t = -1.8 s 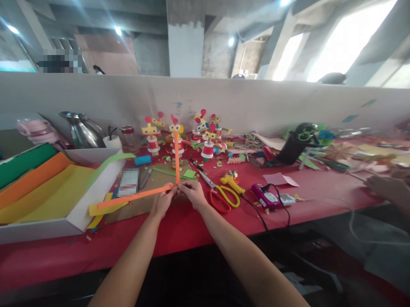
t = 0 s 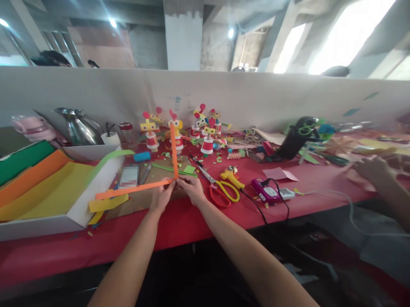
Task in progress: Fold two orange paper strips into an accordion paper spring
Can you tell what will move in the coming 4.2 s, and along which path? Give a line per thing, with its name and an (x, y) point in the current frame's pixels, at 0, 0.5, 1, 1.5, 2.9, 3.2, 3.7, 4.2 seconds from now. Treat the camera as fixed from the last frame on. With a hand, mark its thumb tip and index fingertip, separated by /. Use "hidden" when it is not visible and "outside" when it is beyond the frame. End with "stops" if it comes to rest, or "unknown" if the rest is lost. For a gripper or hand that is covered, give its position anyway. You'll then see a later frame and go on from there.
right hand: (177, 180)/(175, 179) (177, 180)/(176, 179) (177, 180)/(176, 180) (176, 182)/(175, 181) (179, 178)/(177, 182) (178, 180)/(178, 182) (172, 187)/(172, 176) (173, 184)/(172, 181)

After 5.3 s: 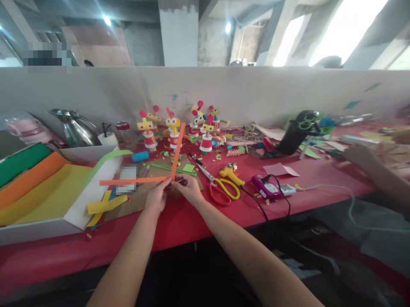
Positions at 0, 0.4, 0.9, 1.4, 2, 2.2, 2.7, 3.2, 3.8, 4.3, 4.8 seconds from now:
right hand: (172, 182)/(174, 179) (173, 182)/(175, 179) (174, 180)/(175, 179) (175, 179)/(174, 177) (176, 178)/(175, 179) (177, 178)/(176, 179) (175, 181)/(174, 181) (174, 183)/(174, 183) (176, 178)/(176, 183) (176, 178)/(178, 183) (185, 171)/(185, 178)

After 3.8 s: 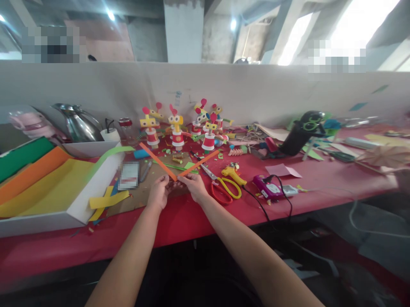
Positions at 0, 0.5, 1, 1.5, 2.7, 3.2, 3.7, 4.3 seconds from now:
left hand: (173, 175)/(172, 177) (177, 178)/(175, 179) (179, 180)/(175, 182) (176, 183)/(172, 183) (175, 178)/(174, 179) stops
right hand: (178, 175)/(178, 180) (178, 175)/(180, 181) (187, 169)/(187, 175) (206, 160)/(203, 160) (176, 176)/(174, 177) (177, 177)/(177, 176) (172, 182)/(173, 177) (174, 180)/(174, 176)

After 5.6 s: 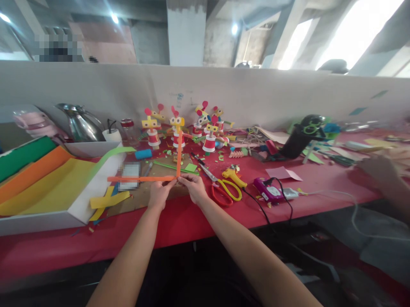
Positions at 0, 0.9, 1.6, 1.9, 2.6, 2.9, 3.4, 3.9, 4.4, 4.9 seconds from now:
joined orange paper strips: (178, 177) (177, 177) (177, 176) (175, 178) (175, 178) (175, 179) (171, 178) (177, 177) (178, 173) (172, 166)
left hand: (179, 180)/(177, 178) (179, 181)/(176, 179) (177, 179)/(175, 178) (178, 179)/(175, 180) (178, 179)/(175, 180) (177, 178)/(173, 181) (173, 178)/(169, 181) (176, 179)/(173, 180) (178, 175)/(175, 173) (173, 164)/(169, 166)
right hand: (179, 177)/(178, 178) (179, 179)/(178, 177) (179, 178)/(178, 177) (177, 180)/(176, 178) (178, 178)/(177, 178) (183, 174)/(182, 176) (180, 176)/(179, 172) (176, 179)/(174, 181) (177, 175)/(177, 178) (173, 166)/(172, 168)

